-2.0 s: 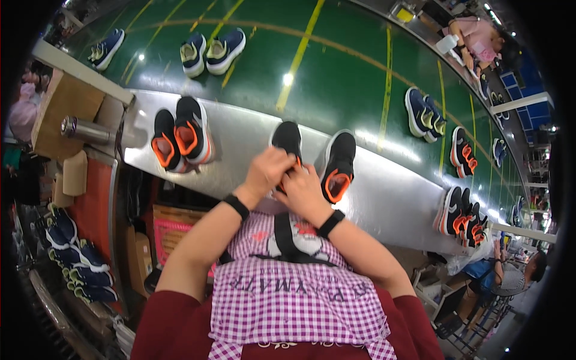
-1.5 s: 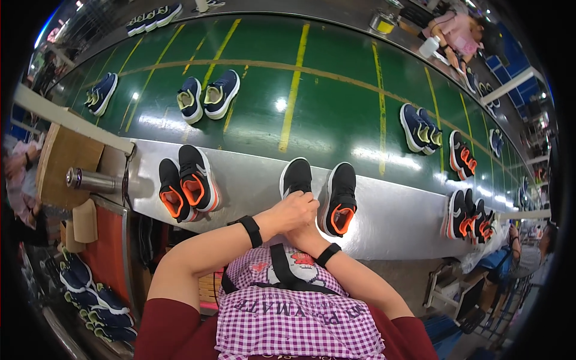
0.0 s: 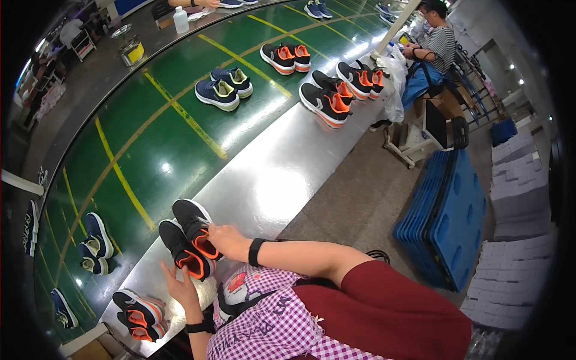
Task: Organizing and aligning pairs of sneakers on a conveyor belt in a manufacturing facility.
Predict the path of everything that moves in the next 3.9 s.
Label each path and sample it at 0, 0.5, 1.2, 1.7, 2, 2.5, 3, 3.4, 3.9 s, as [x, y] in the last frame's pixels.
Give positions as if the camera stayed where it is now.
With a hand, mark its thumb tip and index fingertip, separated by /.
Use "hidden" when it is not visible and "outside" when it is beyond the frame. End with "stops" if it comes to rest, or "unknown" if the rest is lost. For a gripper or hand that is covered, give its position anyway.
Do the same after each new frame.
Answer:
black sneaker with orange lining: [183, 249] [175, 244] [122, 138] [124, 154] stops
black sneaker with orange lining: [198, 228] [199, 230] [142, 124] [140, 136] stops
black sneaker with orange lining: [323, 104] [323, 104] [318, 113] [301, 135] [238, 201] [184, 249] [165, 268] [164, 260] [170, 256]
black sneaker with orange lining: [334, 89] [334, 89] [325, 90] [321, 114] [246, 169] [205, 220] [202, 226] stops
left hand: [188, 269]/[171, 263] [225, 262]/[209, 259] [137, 151]/[126, 146] [213, 234]/[210, 229] [210, 245]/[205, 239] [190, 263]/[172, 253] [175, 270]/[161, 264] [175, 273]/[170, 267] [156, 272]/[151, 268]
right hand: [214, 240]/[215, 234] [308, 148]/[306, 141] [341, 114]/[339, 98] [314, 139]/[325, 132] [255, 204]/[259, 191] [223, 247]/[218, 232] [180, 272]/[173, 258] [192, 284]/[186, 277] [192, 282]/[188, 277]

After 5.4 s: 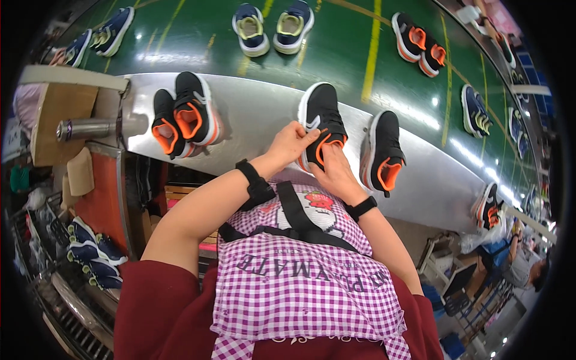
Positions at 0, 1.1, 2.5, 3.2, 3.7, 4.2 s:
black sneaker with orange lining: [383, 152] [377, 144] [362, 142] stops
left hand: [317, 130]/[303, 139] [364, 189]/[367, 174] [347, 184]/[346, 169] [346, 183]/[345, 172] [350, 183]/[346, 175] [351, 184]/[347, 176]
right hand: [313, 165]/[320, 151] [394, 151]/[387, 164] [364, 153]/[359, 165] [340, 162]/[355, 160] [349, 164]/[353, 166] [352, 162]/[360, 160]

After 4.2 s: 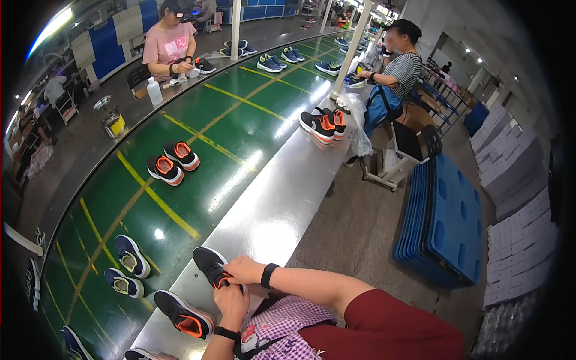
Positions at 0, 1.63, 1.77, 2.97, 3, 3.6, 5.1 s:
black sneaker with orange lining: [184, 315] [173, 313] [174, 297] [123, 212] stops
black sneaker with orange lining: [214, 268] [197, 304] [200, 289] [138, 199] stops
black sneaker with orange lining: [317, 127] [317, 127] [317, 127] [317, 127] [317, 127] [327, 132] [262, 216]
black sneaker with orange lining: [335, 121] [335, 121] [335, 121] [335, 121] [335, 121] [342, 120] [286, 194]
left hand: [246, 288]/[237, 290] [223, 329]/[205, 326] [224, 316]/[205, 311] [243, 296]/[230, 278] [248, 297]/[234, 279] [255, 301]/[240, 284] [234, 290]/[218, 273]
right hand: [228, 281]/[231, 272] [258, 267]/[258, 247] [259, 267]/[259, 247] [312, 180]/[305, 168] [321, 165]/[314, 150] [342, 145]/[344, 131] [279, 232]/[288, 221]

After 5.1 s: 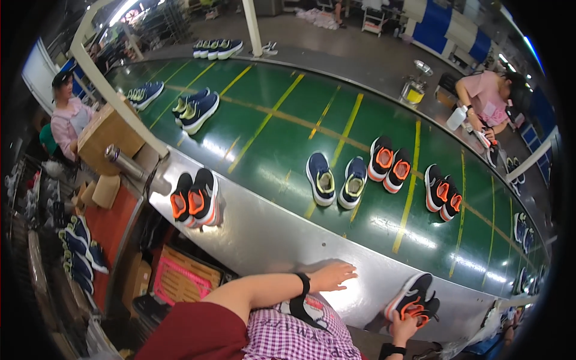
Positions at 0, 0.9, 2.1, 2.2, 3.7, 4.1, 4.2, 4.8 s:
black sneaker with orange lining: [409, 297] [289, 243] [292, 241] [289, 243] [290, 246] stops
black sneaker with orange lining: [427, 310] [340, 265] stops
left hand: [342, 289]/[358, 274] [270, 278]/[276, 265] [287, 228]/[287, 219] [292, 220]/[290, 213] [294, 251]/[290, 248] [301, 251]/[301, 246] [304, 246]/[305, 241] [299, 252]/[298, 249]
right hand: [394, 313]/[403, 317] [321, 287]/[328, 278] [275, 266]/[281, 260] [274, 266]/[283, 261] [288, 271]/[294, 268] [301, 260]/[306, 272] stops

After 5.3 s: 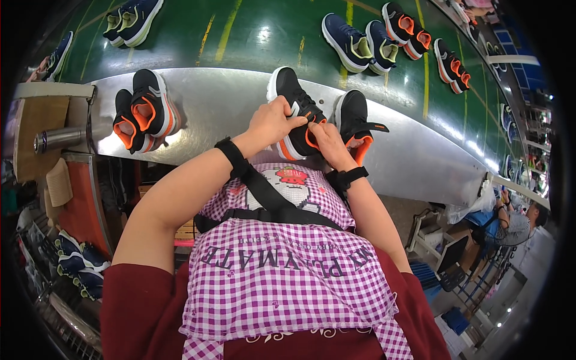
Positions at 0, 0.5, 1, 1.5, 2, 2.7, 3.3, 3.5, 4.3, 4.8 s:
black sneaker with orange lining: [355, 125] [355, 125] [355, 125] [330, 119] [316, 124] [321, 125] [312, 128] [311, 127] [301, 127] [304, 121]
left hand: [297, 118]/[284, 117] [300, 117]/[287, 118] [248, 114]/[248, 108] [341, 149]/[359, 140] [315, 149]/[327, 136] [316, 150]/[330, 139] [306, 151]/[324, 140] [307, 150]/[324, 140] [310, 144]/[322, 133] [292, 138]/[312, 129]
right hand: [310, 126]/[313, 139] [311, 126]/[309, 131] [300, 150]/[303, 150] [327, 149]/[339, 129] [323, 155]/[326, 135] [337, 114]/[335, 131] [331, 133]/[329, 146] [328, 134]/[325, 146] [322, 142]/[321, 132] [294, 159]/[319, 137]

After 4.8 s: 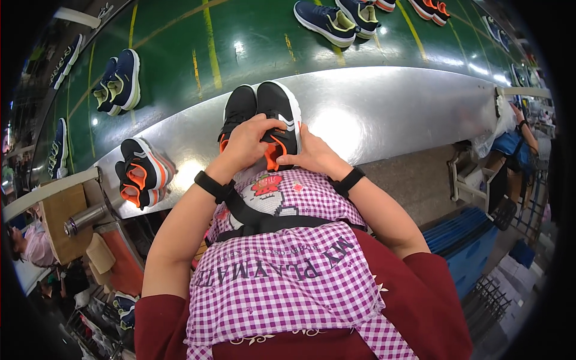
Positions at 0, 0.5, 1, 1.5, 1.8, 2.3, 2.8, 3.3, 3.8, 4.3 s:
black sneaker with orange lining: [237, 115] [237, 115] [231, 131] [227, 128] [228, 91] [236, 10] stops
black sneaker with orange lining: [280, 121] [287, 122] [283, 126] [262, 119] [266, 87] [264, 4] stops
navy sneaker with lime lining: [106, 85] [106, 85] [106, 85] [106, 85] [106, 85] [106, 85] [115, 80] [130, 94] [187, 127] [182, 132]
navy sneaker with lime lining: [126, 79] [126, 79] [126, 79] [126, 79] [126, 79] [126, 79] [139, 78] [153, 82] [242, 101] [242, 110]
left hand: [267, 144]/[281, 128] [295, 144]/[310, 125] [243, 172]/[239, 147] [262, 169]/[258, 148] [265, 125]/[255, 107] [229, 48]/[220, 29] [142, 116]/[134, 99] [158, 103]/[148, 100] [255, 160]/[245, 148] [235, 166]/[243, 137]
right hand: [278, 162]/[299, 130] [295, 154]/[305, 139] [302, 150]/[308, 150] [295, 126]/[300, 113] [323, 126]/[333, 104] unknown

